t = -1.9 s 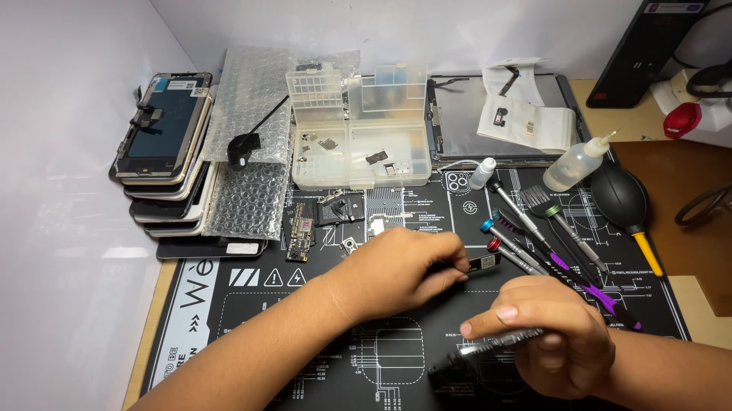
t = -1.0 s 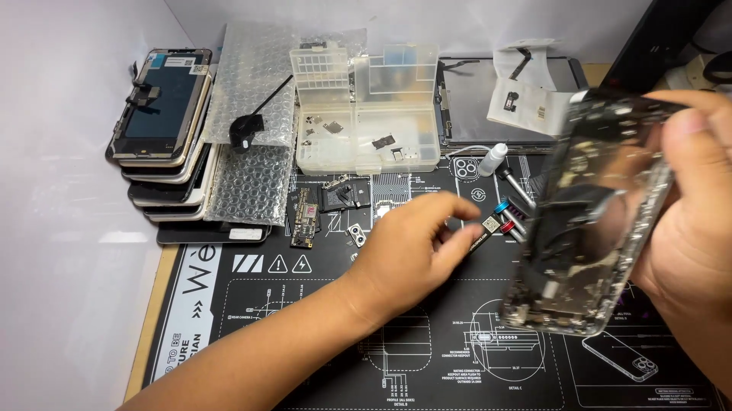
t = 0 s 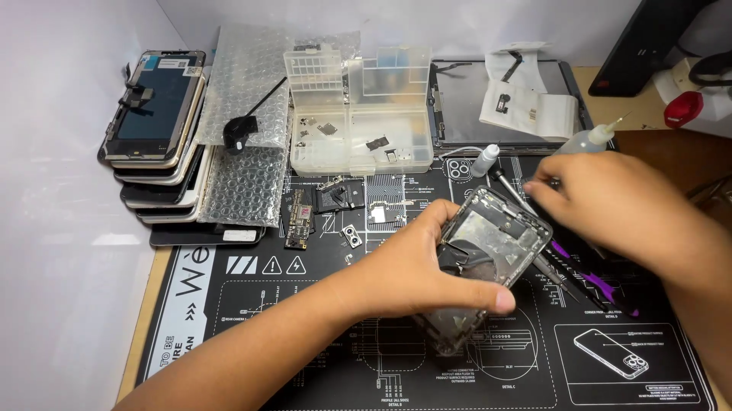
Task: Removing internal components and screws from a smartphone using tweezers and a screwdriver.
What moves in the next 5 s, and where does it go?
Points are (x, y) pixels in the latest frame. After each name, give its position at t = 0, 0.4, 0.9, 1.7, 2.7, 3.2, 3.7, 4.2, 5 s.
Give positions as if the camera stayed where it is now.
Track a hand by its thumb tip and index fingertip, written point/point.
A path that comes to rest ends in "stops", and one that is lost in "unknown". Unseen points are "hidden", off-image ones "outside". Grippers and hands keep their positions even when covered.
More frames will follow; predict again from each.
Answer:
opened smartphone housing: (483, 265) (513, 277) (507, 271) (494, 280) (496, 284) (495, 282) (497, 283) (495, 273) (500, 272)
silver screwdriver with black cap: (516, 198) (510, 182) (573, 123) (672, 244) (668, 256) (670, 258) (669, 269) (669, 222) (641, 197)
left hand: (503, 303)/(475, 223) (517, 349)/(491, 235) (498, 330)/(487, 216) (501, 287)/(475, 256) (502, 282)/(474, 266) (501, 280)/(476, 267) (502, 282)/(475, 268) (497, 267)/(467, 261) (503, 267)/(458, 270)
right hand: (530, 186)/(546, 190) (509, 193)/(526, 197) (573, 133)/(582, 150) (628, 253)/(575, 247) (617, 262)/(573, 255) (604, 260)/(567, 255) (598, 268)/(573, 260) (597, 246)/(541, 227) (601, 216)/(540, 206)

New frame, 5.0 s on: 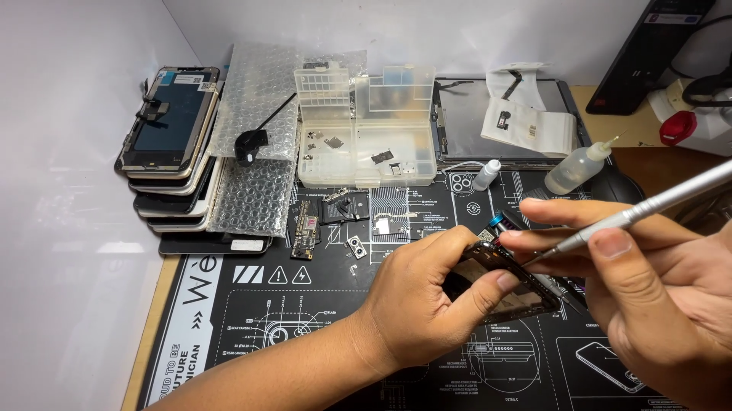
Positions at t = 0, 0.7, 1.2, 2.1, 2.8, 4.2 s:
silver screwdriver with black cap: (635, 212) (638, 207) (635, 201) stops
right hand: (599, 230)/(541, 219) (581, 223)/(550, 235) (595, 226)/(553, 223) (573, 215)/(558, 218) (602, 231)/(561, 208) (585, 217)/(563, 208)

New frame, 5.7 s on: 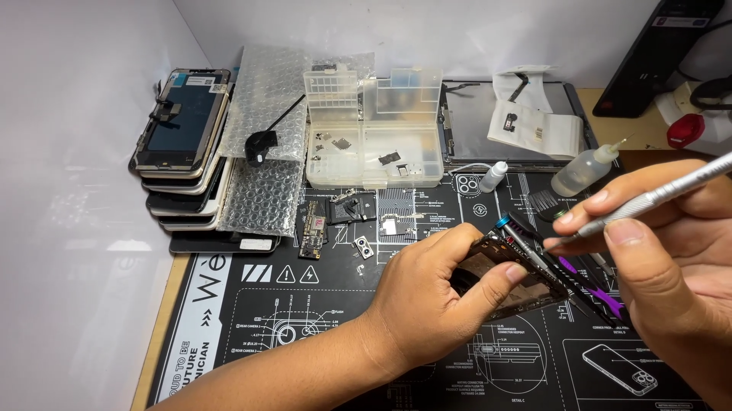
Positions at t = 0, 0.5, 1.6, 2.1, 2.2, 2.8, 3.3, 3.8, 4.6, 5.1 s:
opened smartphone housing: (511, 277) (506, 276) (526, 313) (524, 303) (523, 301) (514, 286) (503, 273) (503, 275) (492, 268) (461, 260)
silver screwdriver with black cap: (652, 199) (584, 243) (506, 198) (443, 158) (442, 157) (477, 162) (540, 225) (544, 246) (540, 245) hidden
left hand: (515, 268)/(466, 277) (515, 270)/(470, 278) (534, 316)/(498, 289) (528, 304)/(491, 284) (525, 300)/(489, 286) (513, 282)/(477, 272) (501, 265)/(460, 270) (505, 262)/(454, 276) (487, 245)/(459, 260) (444, 206)/(452, 218)
right hand: (615, 221)/(596, 207) (541, 263)/(529, 254) (481, 204)/(498, 222) (438, 168)/(443, 171) (437, 167)/(440, 170) (467, 165)/(474, 181) (543, 273)/(562, 278) (559, 269)/(570, 267) (553, 258)/(558, 253) (497, 207)/(466, 206)

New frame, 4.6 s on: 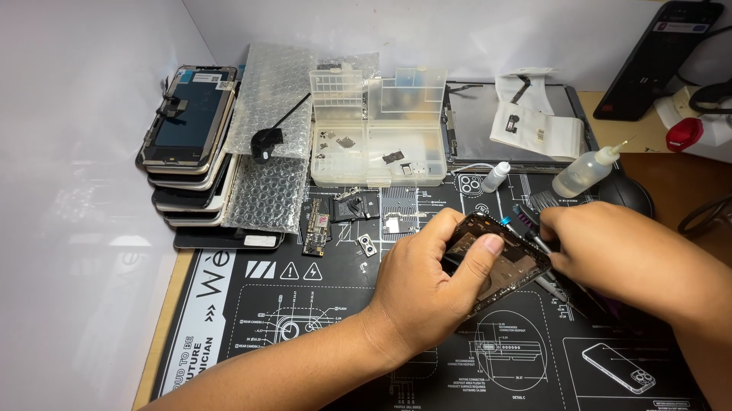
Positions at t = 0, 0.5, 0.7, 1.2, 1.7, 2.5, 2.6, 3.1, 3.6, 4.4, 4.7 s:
opened smartphone housing: (496, 265) (465, 257) (474, 267) (523, 227) (514, 214) (504, 238) (504, 236) (484, 223) (520, 299) (477, 323) (476, 322)
left hand: (492, 242)/(464, 257) (450, 203)/(458, 216) (449, 205)/(470, 207) (454, 214)/(471, 205) (461, 220)/(469, 196) (462, 213)/(474, 203) (460, 209)/(474, 206) (434, 200)/(461, 191) (486, 262)/(510, 260) (460, 288)/(466, 288) (455, 289)/(461, 288)
right hand: (554, 257)/(560, 252) (502, 206)/(471, 205) (501, 213)/(479, 222) (574, 207)/(575, 180) (571, 199)/(602, 156) (532, 224)/(558, 172) (528, 226)/(554, 176) (523, 209)/(532, 163) (565, 252)/(538, 270) (529, 279)/(542, 290) (517, 270)/(535, 268)

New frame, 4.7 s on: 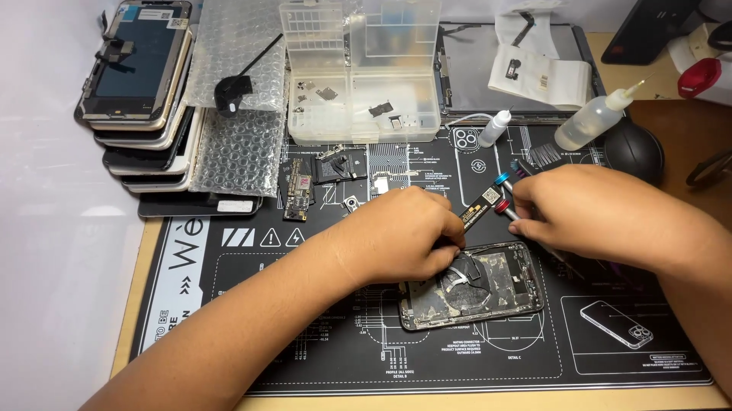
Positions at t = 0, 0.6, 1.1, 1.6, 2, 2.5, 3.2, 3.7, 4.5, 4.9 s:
opened smartphone housing: (471, 285) (462, 284) (453, 281) stops
silver screwdriver with red cap: (515, 218) (560, 216) (546, 247) (534, 249) (529, 247) (529, 247) (528, 255) (530, 267) (527, 265) (519, 267)
left hand: (449, 252)/(455, 251) (447, 246)/(438, 249) (434, 243)/(431, 247) stops
right hand: (515, 230)/(534, 227) (523, 221)/(581, 184) (515, 247)/(578, 244) (512, 246)/(556, 247) (508, 249)/(550, 250) (508, 248)/(549, 253) (505, 257)/(536, 265) (541, 280)/(510, 248) (531, 281)/(513, 251) (523, 290)/(506, 250)

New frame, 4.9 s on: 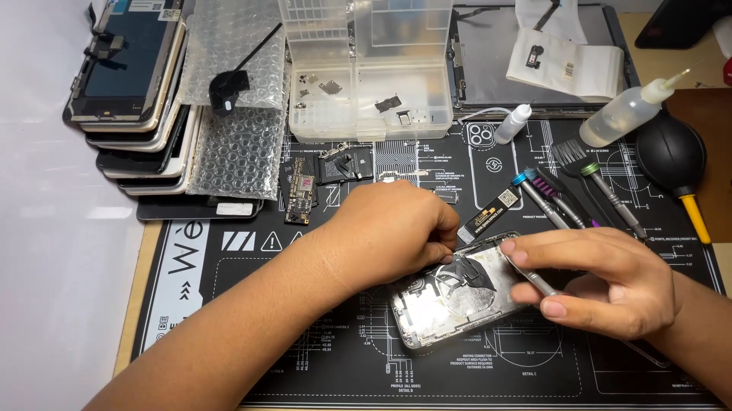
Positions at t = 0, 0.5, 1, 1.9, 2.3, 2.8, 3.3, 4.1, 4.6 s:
silver screwdriver with red cap: (538, 281) (540, 272) (529, 271) (530, 267) (532, 273) (533, 263) (540, 258) (536, 266) (531, 268)
right hand: (541, 305)/(523, 261) (546, 283)/(546, 291) (524, 295)/(542, 295) (520, 274)/(544, 282) (539, 290)/(533, 284) (529, 279)/(551, 279) (534, 271)/(564, 268) (538, 281)/(549, 283) (523, 278)/(544, 284)

